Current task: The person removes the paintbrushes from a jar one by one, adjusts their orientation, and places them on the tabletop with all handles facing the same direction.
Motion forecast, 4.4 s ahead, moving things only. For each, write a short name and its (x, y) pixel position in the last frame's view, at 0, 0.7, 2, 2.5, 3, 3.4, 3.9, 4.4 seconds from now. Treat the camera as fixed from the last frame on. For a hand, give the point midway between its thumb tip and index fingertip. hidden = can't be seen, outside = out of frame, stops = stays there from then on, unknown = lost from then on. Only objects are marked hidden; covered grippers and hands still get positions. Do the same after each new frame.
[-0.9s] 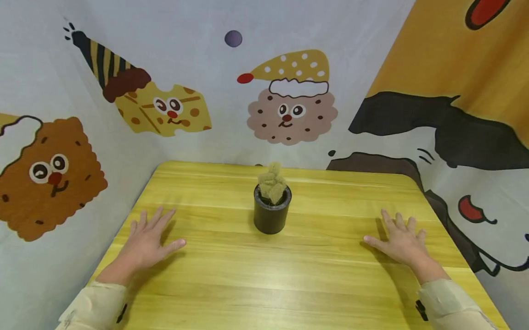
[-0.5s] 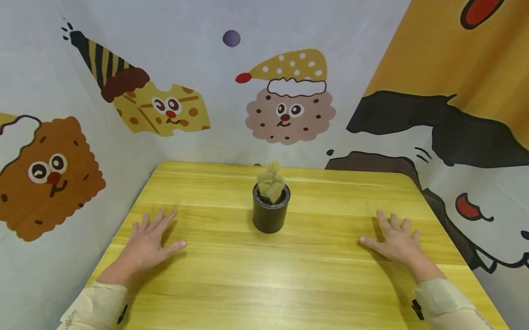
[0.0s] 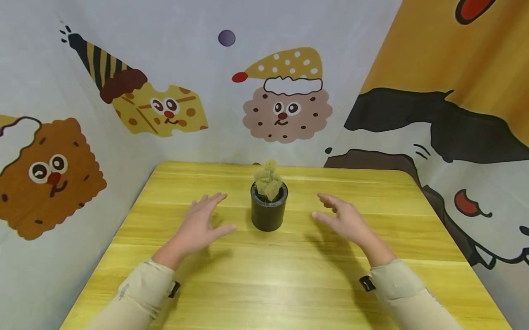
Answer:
yellow-handled paintbrush: hidden hidden (293, 181) (304, 221) (300, 224) (301, 223) (297, 223) (289, 230)
left hand: (230, 211) (261, 194) stops
right hand: (319, 204) (275, 196) (328, 162) (325, 201) (317, 205) stops

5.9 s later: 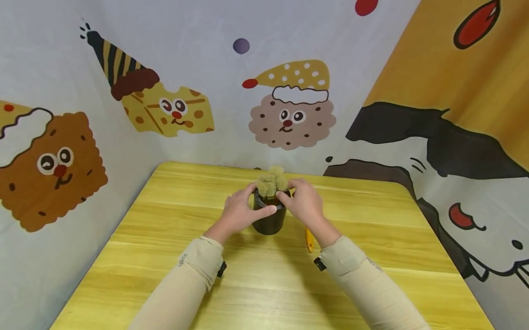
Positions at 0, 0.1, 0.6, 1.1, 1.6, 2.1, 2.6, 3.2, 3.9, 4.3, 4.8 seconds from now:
yellow-handled paintbrush: (280, 191) (280, 190) (287, 182) (337, 177) (346, 210) (328, 221) (319, 222) (317, 223) (318, 223) (319, 224) (318, 229)
right hand: (282, 193) (282, 192) (294, 176) (348, 170) (350, 200) (334, 211) (324, 213) stops

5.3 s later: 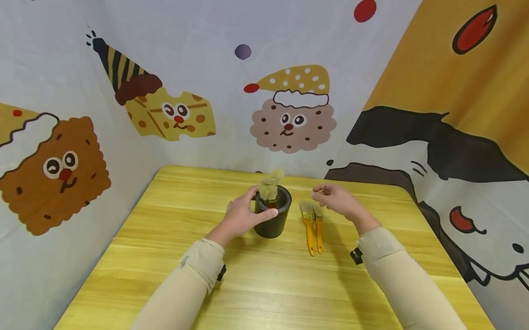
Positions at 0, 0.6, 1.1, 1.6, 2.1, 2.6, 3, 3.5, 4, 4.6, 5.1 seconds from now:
yellow-handled paintbrush: hidden hidden hidden hidden hidden hidden (276, 189) (290, 181) (338, 198) (328, 228) (330, 230)
right hand: (313, 194) (283, 193) (277, 189) (273, 189) (269, 190) (268, 195) (277, 190) (299, 173) (343, 183) (332, 215) (333, 218)

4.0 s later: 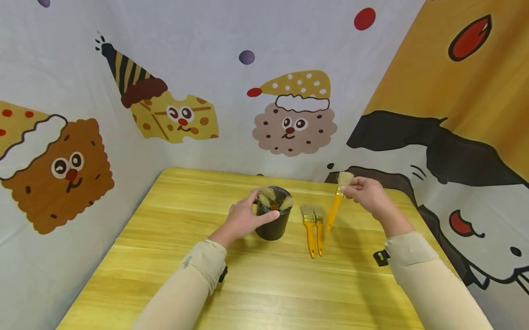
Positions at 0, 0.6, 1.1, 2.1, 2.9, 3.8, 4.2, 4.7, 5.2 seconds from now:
yellow-handled paintbrush: (338, 200) (329, 229) stops
yellow-handled paintbrush: (284, 204) (284, 204) (284, 204) (284, 204) (284, 204) (281, 205) (277, 205) (278, 199) (343, 204)
right hand: (343, 185) (332, 217) (333, 220) (335, 217) (287, 205) (283, 216) (277, 214) (285, 197) (352, 190)

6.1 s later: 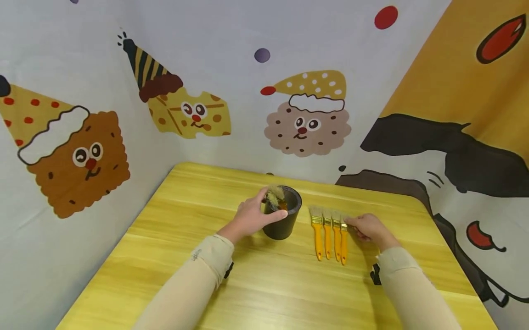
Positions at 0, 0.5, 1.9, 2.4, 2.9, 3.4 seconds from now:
yellow-handled paintbrush: (279, 195) (279, 195) (346, 176) (360, 237) (354, 239) hidden
right hand: (353, 226) (343, 202) (353, 176) (368, 230) (356, 221) unknown

